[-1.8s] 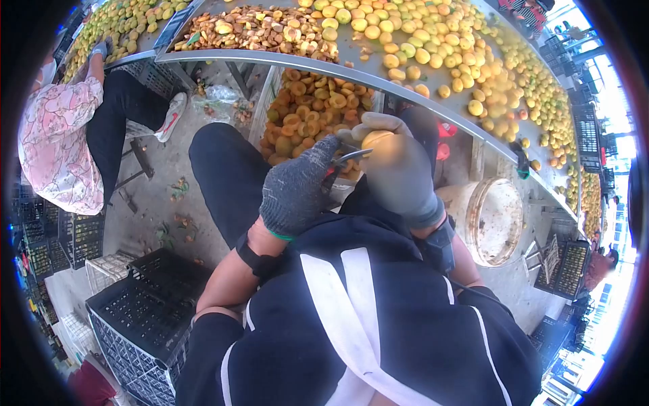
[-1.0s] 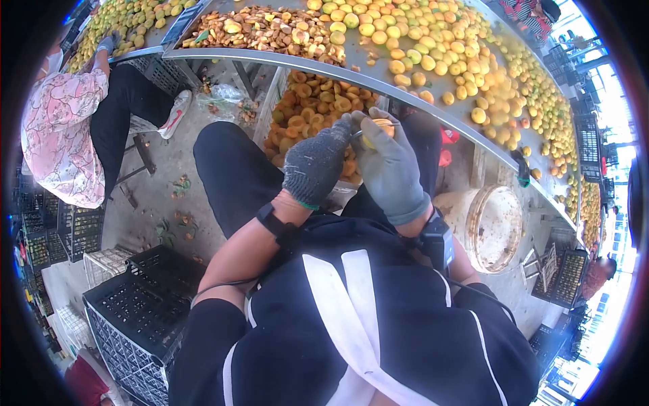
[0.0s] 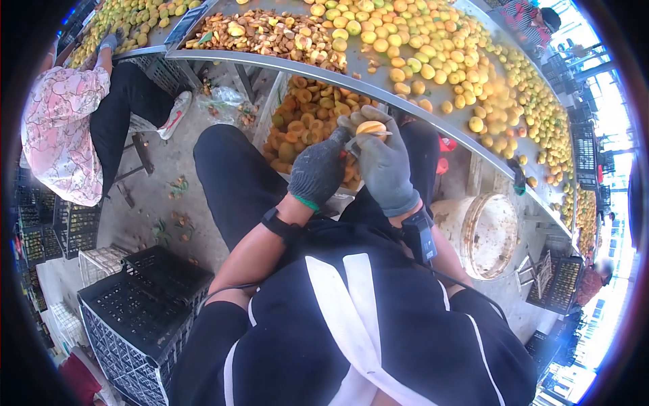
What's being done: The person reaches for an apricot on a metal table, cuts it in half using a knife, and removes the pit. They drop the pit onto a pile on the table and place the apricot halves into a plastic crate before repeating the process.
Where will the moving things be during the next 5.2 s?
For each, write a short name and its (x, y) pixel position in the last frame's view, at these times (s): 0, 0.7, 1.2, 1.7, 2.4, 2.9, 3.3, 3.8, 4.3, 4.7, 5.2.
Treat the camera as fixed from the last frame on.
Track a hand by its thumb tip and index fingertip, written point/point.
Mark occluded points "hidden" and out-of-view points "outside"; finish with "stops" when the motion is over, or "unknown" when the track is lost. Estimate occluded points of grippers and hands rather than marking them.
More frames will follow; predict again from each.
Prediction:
red-handled curved knife: (351, 143) (331, 133) (309, 137) (283, 130) (293, 112) (295, 121) (275, 107) (268, 115) (275, 120) (289, 130) (290, 136)
orange apricot: (371, 132) (352, 146) (341, 156) (331, 139) (345, 175) (333, 198) (345, 177) (347, 168) (345, 182) (349, 188) (352, 186)
left hand: (340, 155)/(343, 132) (364, 170)/(342, 119) (347, 148)/(331, 127) (311, 124)/(315, 119) (317, 114)/(320, 109) (320, 124)/(332, 113) (297, 88)/(307, 90) (283, 97)/(292, 108) (297, 102)/(301, 119) (314, 123)/(318, 133) (321, 130)/(320, 137)
right hand: (365, 134)/(365, 110) (346, 162)/(350, 128) (334, 172)/(338, 133) (352, 134)/(336, 118) (348, 148)/(327, 153) (324, 177)/(311, 185) (352, 156)/(325, 155) (345, 175)/(336, 155) (337, 194)/(329, 171) (333, 199)/(327, 184) (338, 197)/(330, 172)

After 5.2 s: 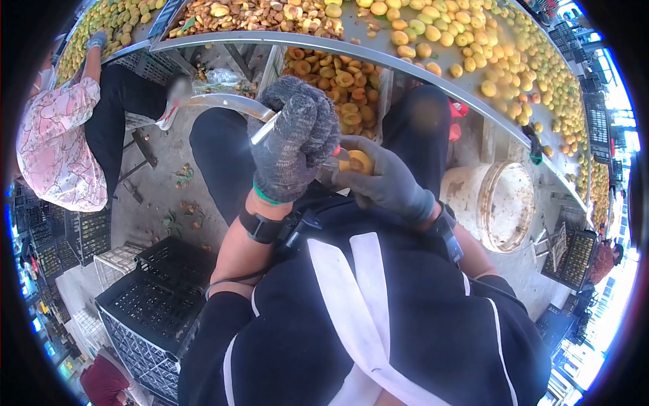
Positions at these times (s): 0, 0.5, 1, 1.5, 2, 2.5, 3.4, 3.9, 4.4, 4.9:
red-handled curved knife: (272, 118) (262, 107) (281, 107) (288, 121) (254, 136) (261, 136) (293, 137) (317, 105) (365, 139) (370, 142)
orange apricot: (357, 163) (354, 167) (347, 183) (345, 148) (338, 52) (325, 69) hidden hidden hidden hidden
yellow apricot: hidden hidden hidden hidden hidden hidden (483, 55) (442, 72) (398, 122) (409, 126)
left hand: (306, 106)/(309, 114) (288, 93)/(293, 97) (300, 88)/(312, 109) (248, 67)/(267, 79) (239, 99)/(247, 118) (251, 104)/(260, 117) (299, 110)/(299, 121) (338, 104)/(333, 111) (353, 146)/(365, 140) (371, 158)/(369, 151)
right hand: (341, 177)/(331, 148) (331, 179)/(334, 157) (328, 200)/(330, 174) (344, 157)/(328, 135) (343, 19)/(318, 39) (315, 44)/(303, 62) (473, 53)/(484, 55) (454, 60)/(431, 51) (375, 133)/(374, 127) (387, 143)/(382, 125)

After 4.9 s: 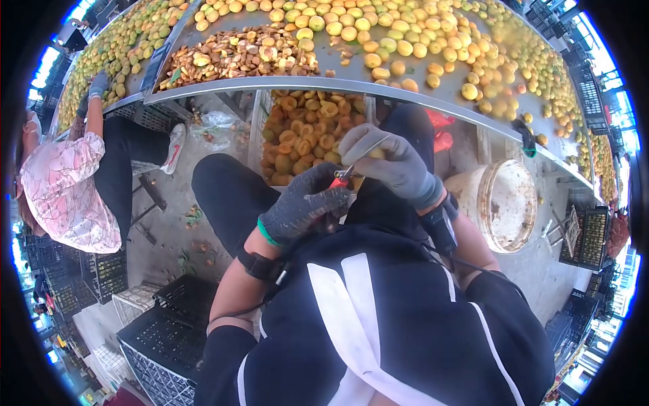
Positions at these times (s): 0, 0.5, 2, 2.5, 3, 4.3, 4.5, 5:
red-handled curved knife: (344, 175) (338, 171) (342, 201) (334, 189) (321, 184) (292, 147) (312, 164) (319, 191)
yellow apricot: (374, 155) (372, 165) (360, 196) (355, 181) (336, 188) (373, 116) (377, 133) (368, 158)
left hand: (345, 191)/(345, 183) (335, 179)/(347, 179) (346, 219)/(351, 196) (338, 202)/(330, 170) (326, 215)/(319, 185) (306, 182)/(298, 154) (324, 193)/(309, 160) (324, 205)/(318, 177)
right hand: (356, 175)/(348, 159) (358, 189)/(360, 150) (359, 209)/(347, 181) (344, 204)/(340, 172) (323, 218)/(322, 175) (375, 134)/(356, 92) (360, 170)/(353, 116) (364, 185)/(350, 137)

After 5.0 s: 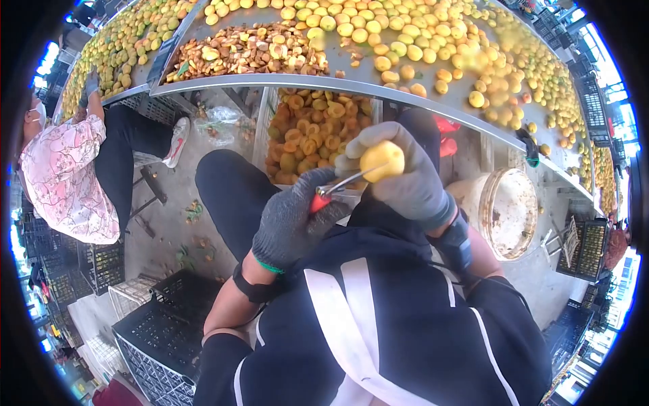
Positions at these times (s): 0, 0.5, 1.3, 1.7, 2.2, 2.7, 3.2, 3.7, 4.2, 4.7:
red-handled curved knife: (329, 192) (337, 186) (341, 194) (344, 198) (349, 173) (332, 149) (339, 144) (331, 150) (338, 156) (328, 150)
yellow apricot: (382, 161) (383, 165) (383, 170) (381, 175) (375, 151) (353, 133) (357, 132) (344, 132) (355, 142) (346, 138)
left hand: (333, 206)/(329, 178) (343, 203)/(334, 186) (346, 207)/(338, 189) (349, 207)/(339, 191) (357, 192)/(345, 176) (343, 167)/(328, 155) (332, 168)/(326, 148) (323, 167)/(313, 141) (322, 175)/(320, 150) (334, 167)/(325, 153)
right hand: (377, 188)/(364, 139) (392, 182)/(371, 138) (371, 196)/(371, 156) (366, 197)/(370, 158) (364, 166)/(348, 131) (351, 137)/(331, 112) (347, 142)/(332, 119) (355, 136)/(339, 111) (346, 152)/(341, 123) (348, 139)/(334, 122)

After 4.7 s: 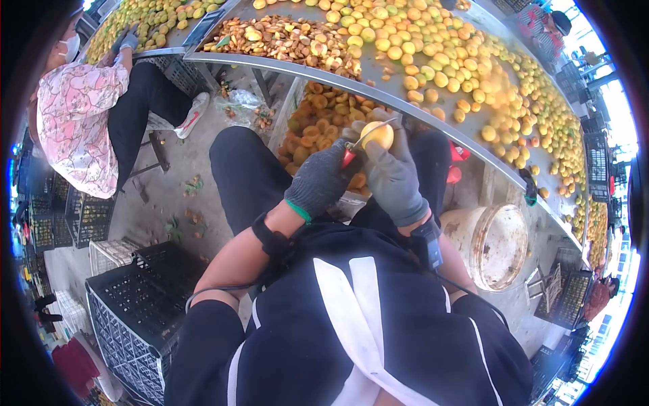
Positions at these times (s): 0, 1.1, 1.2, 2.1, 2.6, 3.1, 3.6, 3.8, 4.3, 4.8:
red-handled curved knife: (354, 146) (363, 191) (363, 192) (359, 182) (358, 169) (358, 165) (347, 158) (347, 155) (351, 165) (345, 168)
yellow apricot: (377, 136) (410, 181) (411, 182) (404, 171) (389, 164) (390, 158) (371, 147) (372, 145) (383, 155) (382, 161)
left hand: (357, 162)/(350, 149) (355, 196)/(357, 185) (354, 198)/(358, 186) (363, 200)/(363, 165) (356, 175)/(364, 157) (359, 170)/(359, 160) (356, 162)/(358, 156) (349, 162)/(350, 149) (347, 170)/(349, 157) (341, 167)/(347, 154)
right hand: (380, 137)/(369, 120) (387, 197)/(396, 163) (387, 199)/(396, 165) (379, 190)/(390, 153) (363, 182)/(381, 141) (394, 169)/(375, 130) (365, 155)/(364, 128) (385, 146)/(364, 122) (372, 160)/(374, 139) (363, 166)/(372, 151)

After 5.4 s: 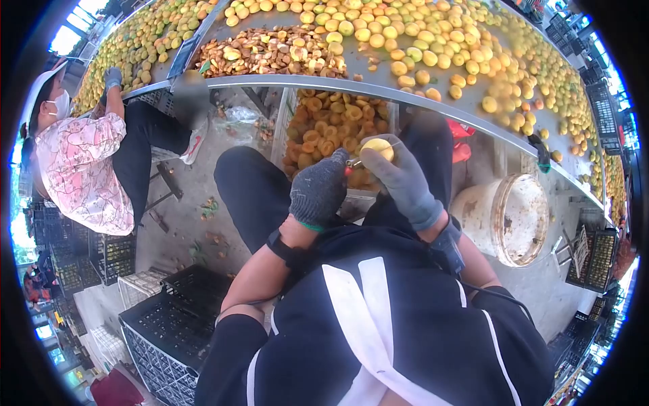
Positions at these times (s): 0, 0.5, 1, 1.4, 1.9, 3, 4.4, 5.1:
red-handled curved knife: (352, 165) (344, 161) (334, 163) (341, 163) (340, 158) (345, 177) (202, 221) (201, 211)
yellow apricot: (377, 152) (364, 148) (352, 152) (358, 153) (363, 140) (362, 161) (296, 170) hidden
left hand: (344, 174)/(343, 155) (333, 171)/(336, 164) (333, 171)/(328, 161) (339, 172)/(336, 160) (336, 172)/(326, 153) (343, 184)/(337, 170) (209, 213)/(210, 218) (203, 216)/(200, 214)
right hand: (369, 148)/(365, 145) (358, 152)/(360, 140) (353, 144)/(350, 142) (346, 158)/(358, 141) (361, 149)/(354, 128) (353, 168)/(350, 145) (288, 165)/(288, 170) (264, 178)/(267, 182)

